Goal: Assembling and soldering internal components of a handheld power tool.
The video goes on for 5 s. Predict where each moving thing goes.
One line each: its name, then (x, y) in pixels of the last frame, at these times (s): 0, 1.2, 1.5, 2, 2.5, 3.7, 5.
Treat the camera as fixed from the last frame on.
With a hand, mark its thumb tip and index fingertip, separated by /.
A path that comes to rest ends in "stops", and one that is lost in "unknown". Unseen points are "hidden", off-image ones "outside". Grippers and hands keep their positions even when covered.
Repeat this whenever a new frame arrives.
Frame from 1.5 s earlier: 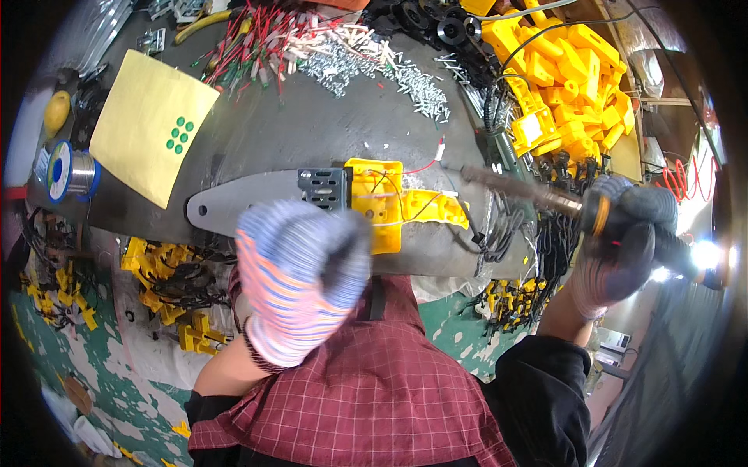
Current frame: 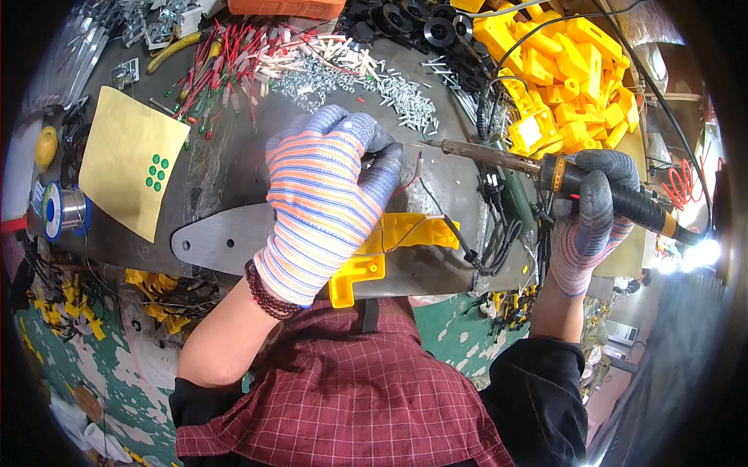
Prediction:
soldering iron with black and orange handle: (559, 175) (552, 167) (551, 168) (582, 264) (528, 286) (515, 302) (526, 21)
thin strand of solder wire: (409, 145) (413, 139) (411, 140) (370, 291) (380, 259) (380, 259) hidden
left hand: (386, 157)/(374, 150) (391, 148)/(380, 139) (383, 148)/(372, 141) (350, 310)/(338, 305) (361, 286)/(359, 278) (366, 277)/(364, 273) (354, 313)/(357, 282)
right hand: (589, 179)/(593, 158) (586, 164)/(590, 148) (582, 165)/(587, 145) (625, 275)/(609, 234) (556, 293)/(572, 235) (551, 318)/(566, 259) (489, 31)/(502, 17)

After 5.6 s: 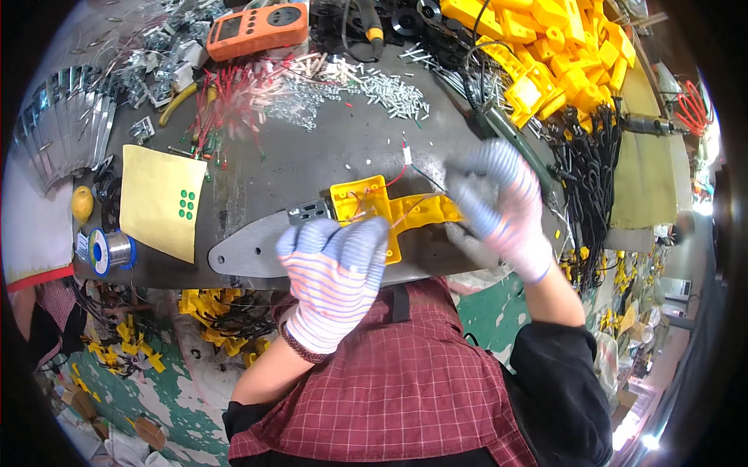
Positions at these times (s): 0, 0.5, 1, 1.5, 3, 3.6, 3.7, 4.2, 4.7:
yellow tool housing with metal blade: (346, 205) (350, 202) (348, 201) (347, 201) (362, 200) (363, 219) (365, 215) (353, 218) (353, 218)
small white and metal switch: hidden hidden hidden hidden hidden hidden hidden (460, 236) (473, 249)
left hand: (372, 243)/(373, 227) (369, 231)/(365, 222) (372, 234)/(367, 224) (377, 234)/(372, 222) (389, 237)/(389, 216) (153, 120)/(142, 112) (166, 96)/(154, 78) (432, 305)/(460, 292) (335, 250)/(323, 219)
right hand: (451, 183)/(452, 167) (408, 225)/(398, 206) (410, 226)/(407, 206) (414, 226)/(413, 215) (472, 213)/(480, 172) (468, 223)/(466, 196) (471, 222)/(473, 198) (435, 173)/(360, 175) (479, 211)/(462, 173)

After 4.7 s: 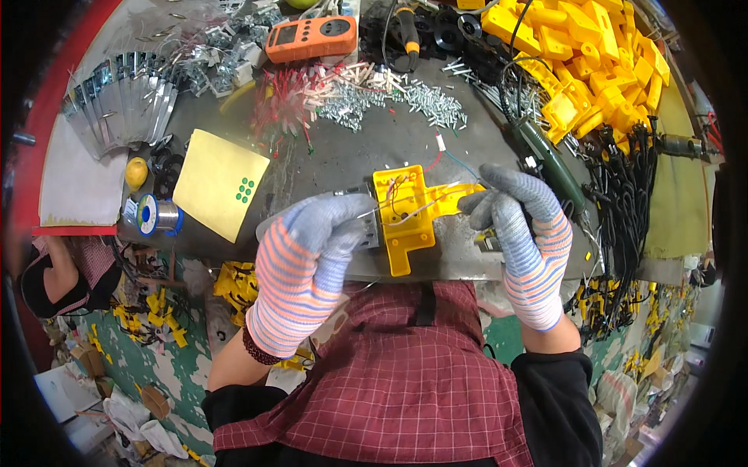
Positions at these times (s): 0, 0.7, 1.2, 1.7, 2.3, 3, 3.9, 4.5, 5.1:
yellow tool housing with metal blade: (387, 212) (385, 213) (385, 220) (386, 221) (384, 219) (386, 221) (391, 213) (395, 196) (408, 206)
small white and metal switch: (489, 242) (523, 306) (494, 294) (487, 299) (481, 302) (476, 306) hidden hidden (456, 278)
left hand: (360, 227)/(352, 199) (362, 251)/(350, 195) (367, 260)/(344, 193) (367, 262)/(342, 189) (368, 259)/(343, 185) (367, 261)/(343, 189) (370, 255)/(388, 234) (367, 243)/(385, 207) (393, 247)/(387, 199)
right hand: (495, 205)/(482, 170) (523, 262)/(511, 253) (484, 250)/(465, 245) (473, 256)/(455, 251) (470, 258)/(452, 249) (465, 266)/(449, 257) (430, 227)/(422, 213) (399, 248)/(401, 220) (449, 295)/(442, 250)

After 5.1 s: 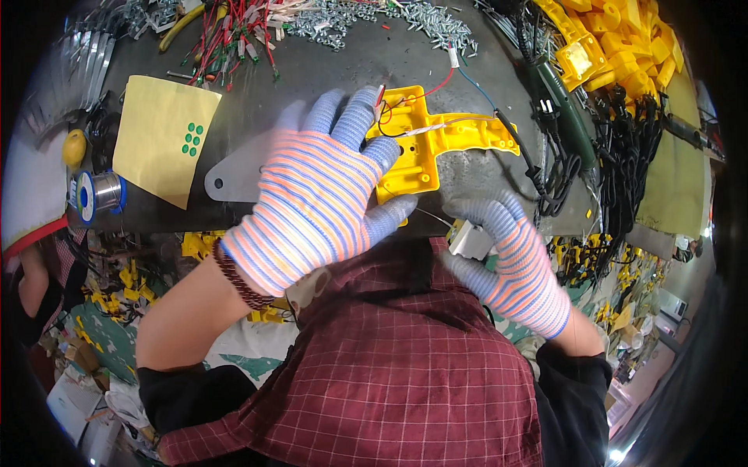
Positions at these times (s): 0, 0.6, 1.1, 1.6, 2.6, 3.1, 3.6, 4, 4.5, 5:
yellow tool housing with metal blade: (403, 146) (401, 148) (397, 141) (390, 154) (386, 156) (385, 151) (393, 150) (397, 165) (391, 160) (381, 143)
small white and metal switch: (469, 239) (454, 211) (429, 167) (417, 160) (416, 169) (405, 159) (429, 157) (426, 177) (414, 207) (413, 214)
left hand: (390, 199)/(380, 138) (385, 204)/(381, 129) (390, 206)/(375, 130) (390, 193)/(368, 124) (384, 191)/(366, 106) (396, 185)/(369, 111) (395, 179)/(370, 118) (388, 192)/(375, 134) (366, 199)/(412, 130) (391, 213)/(385, 172)
right hand: (458, 259)/(453, 204) (475, 228)/(465, 171) (446, 176)/(421, 147) (444, 175)/(405, 141) (431, 176)/(413, 144) (410, 177)/(417, 135) (450, 164)/(444, 131) (455, 183)/(435, 152) (437, 206)/(397, 201) (446, 212)/(412, 194)

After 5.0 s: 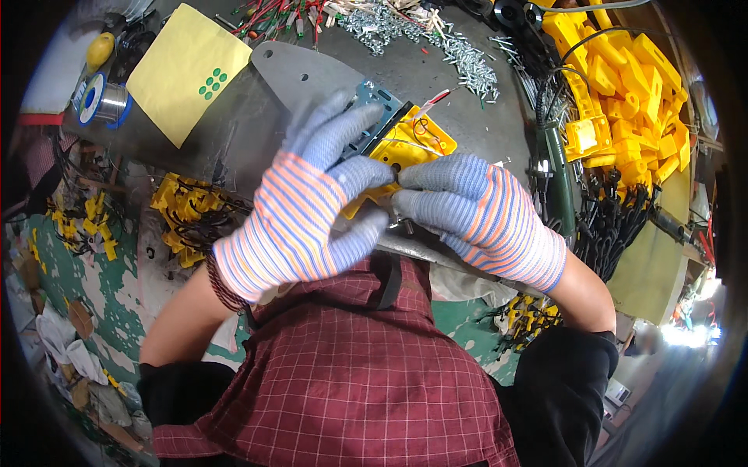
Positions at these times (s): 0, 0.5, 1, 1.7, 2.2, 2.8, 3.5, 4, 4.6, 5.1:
yellow tool housing with metal blade: (386, 147) (385, 146) (391, 146) (389, 149) (404, 143) (418, 144) (417, 154) (393, 141) stops
small white and metal switch: (397, 217) (402, 206) (400, 203) (394, 208) (413, 195) (413, 195) (413, 195) (413, 195) (400, 210) (389, 210)
left hand: (373, 215)/(381, 174) (395, 227)/(388, 185) (397, 224)/(389, 183) (392, 228)/(385, 186) (423, 236)/(430, 167) (426, 194)/(434, 173) (437, 198)/(436, 180) (373, 204)/(385, 163) (386, 231)/(390, 197) (378, 236)/(376, 209)
right hand: (426, 227)/(400, 201) (445, 200)/(448, 176) (438, 230)/(454, 175) (420, 213)/(426, 189) (451, 209)/(460, 194) (461, 193)/(470, 176) (478, 186)/(491, 176) (497, 188)/(503, 168) (430, 213)/(440, 198) (419, 224)/(422, 207)

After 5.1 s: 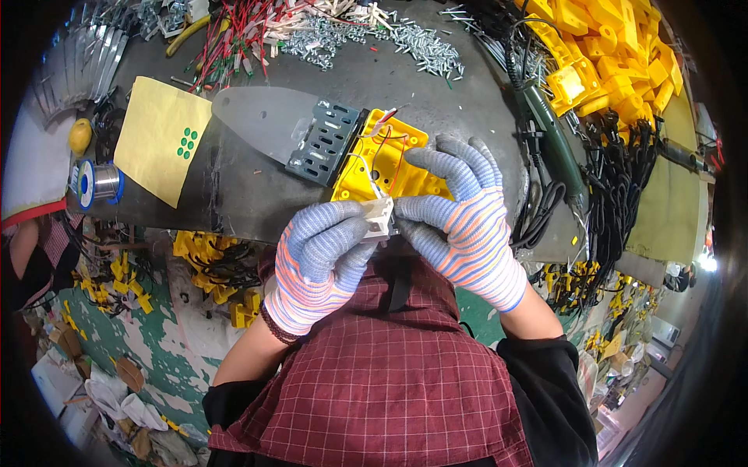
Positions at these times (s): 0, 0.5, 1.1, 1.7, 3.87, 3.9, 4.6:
soldering iron with black and orange handle: hidden hidden outside outside (536, 167) stops
left hand: (374, 245)/(362, 223) (375, 238)/(370, 204) (382, 130)/(374, 111) (331, 286)/(330, 273) (329, 221)/(331, 199) (330, 222)/(331, 199) (350, 216)/(349, 204)
right hand: (413, 223)/(412, 207) (429, 232)/(431, 213) (425, 124)/(415, 97) (481, 85)/(480, 41) (581, 148)/(567, 134) stops

